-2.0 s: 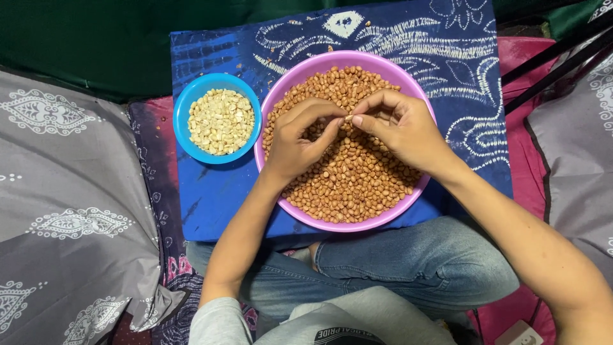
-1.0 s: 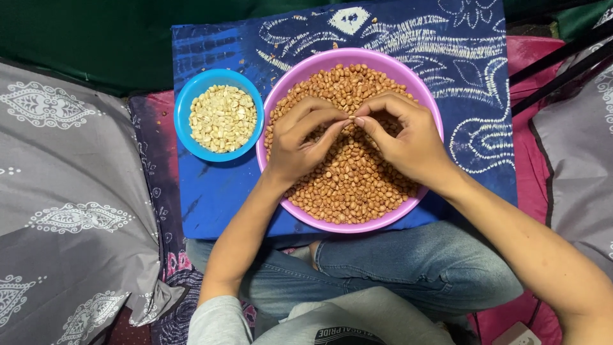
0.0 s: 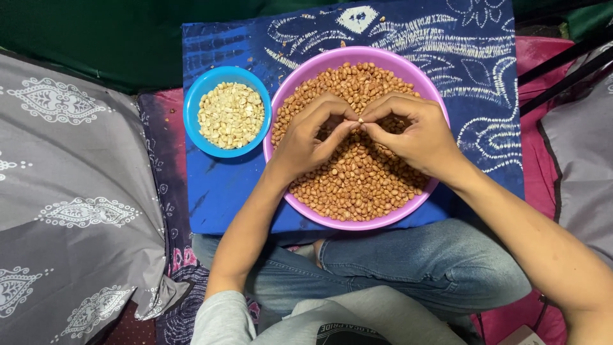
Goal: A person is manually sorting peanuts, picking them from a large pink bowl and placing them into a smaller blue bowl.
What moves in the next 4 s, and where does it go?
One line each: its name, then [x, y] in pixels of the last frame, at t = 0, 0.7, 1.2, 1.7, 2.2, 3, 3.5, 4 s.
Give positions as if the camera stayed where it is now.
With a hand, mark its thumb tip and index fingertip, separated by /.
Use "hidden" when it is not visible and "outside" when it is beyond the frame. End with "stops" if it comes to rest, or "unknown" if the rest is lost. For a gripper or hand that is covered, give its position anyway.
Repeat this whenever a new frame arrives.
peanut: [360, 121] [359, 120] [359, 120] [358, 125] [358, 127] [359, 111] [359, 115] [366, 108]
left hand: [353, 122]/[355, 118] [347, 118]/[356, 105] [350, 119]/[354, 110] [350, 124]/[354, 121] [349, 126]/[354, 121] [350, 122]/[351, 114] stops
right hand: [366, 125]/[365, 123] [366, 124]/[357, 124] [370, 122]/[360, 123] [363, 126]/[361, 116] [363, 128]/[360, 125] [367, 110]/[362, 118] [367, 111]/[361, 124] [376, 104]/[368, 111]

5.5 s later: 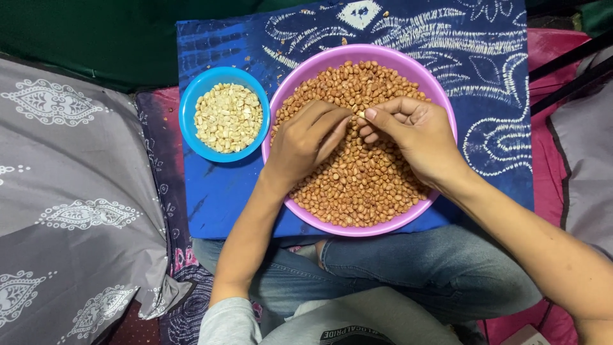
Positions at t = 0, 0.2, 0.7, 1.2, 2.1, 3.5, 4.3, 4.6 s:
left hand: [344, 119]/[349, 113] [342, 123]/[350, 118] [344, 133]/[348, 124] [327, 143]/[338, 132] [196, 134]/[189, 114] [401, 145]/[407, 98] [385, 127]/[394, 102] [388, 121]/[397, 105]
right hand: [369, 114]/[369, 115] [367, 128]/[373, 110] [359, 141]/[353, 134] [340, 153]/[337, 151] [225, 142]/[210, 128] [405, 143]/[410, 112] [388, 128]/[395, 112] [394, 123]/[402, 104]

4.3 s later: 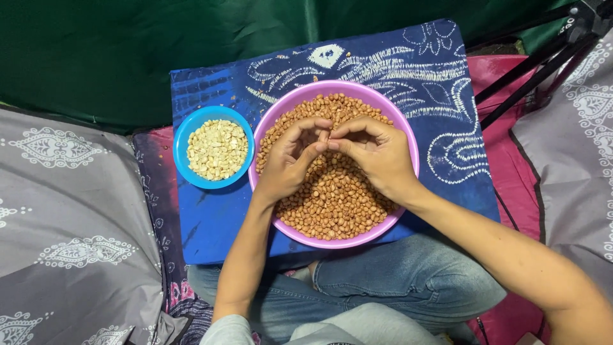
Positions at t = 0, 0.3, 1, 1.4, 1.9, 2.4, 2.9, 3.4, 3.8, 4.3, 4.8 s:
left hand: [326, 144]/[331, 123] [328, 139]/[333, 126] [323, 136]/[326, 137] [323, 140]/[324, 138] [327, 139]/[328, 135] [329, 142]/[329, 136] [321, 143]/[325, 139] [322, 144]/[324, 140] [327, 146]/[327, 142] [324, 145]/[324, 144] [322, 141]/[322, 134]
right hand: [327, 144]/[332, 131] [332, 140]/[336, 124] [334, 142]/[339, 126] [338, 140]/[338, 128] [340, 142]/[343, 129] [341, 139]/[348, 121] [336, 144]/[345, 127] [333, 143]/[337, 132] [333, 145]/[333, 132] [335, 150]/[335, 140] [336, 145]/[335, 138]

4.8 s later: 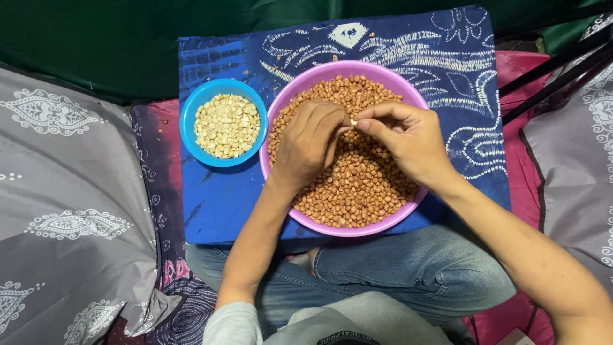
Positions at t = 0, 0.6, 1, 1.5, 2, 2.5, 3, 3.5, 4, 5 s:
right hand: [361, 128]/[360, 120] [361, 121]/[358, 113] [360, 126]/[359, 115] [360, 126]/[356, 115] [363, 119]/[363, 108] [360, 118]/[359, 110] [358, 124]/[360, 114] [358, 126]/[358, 117] stops

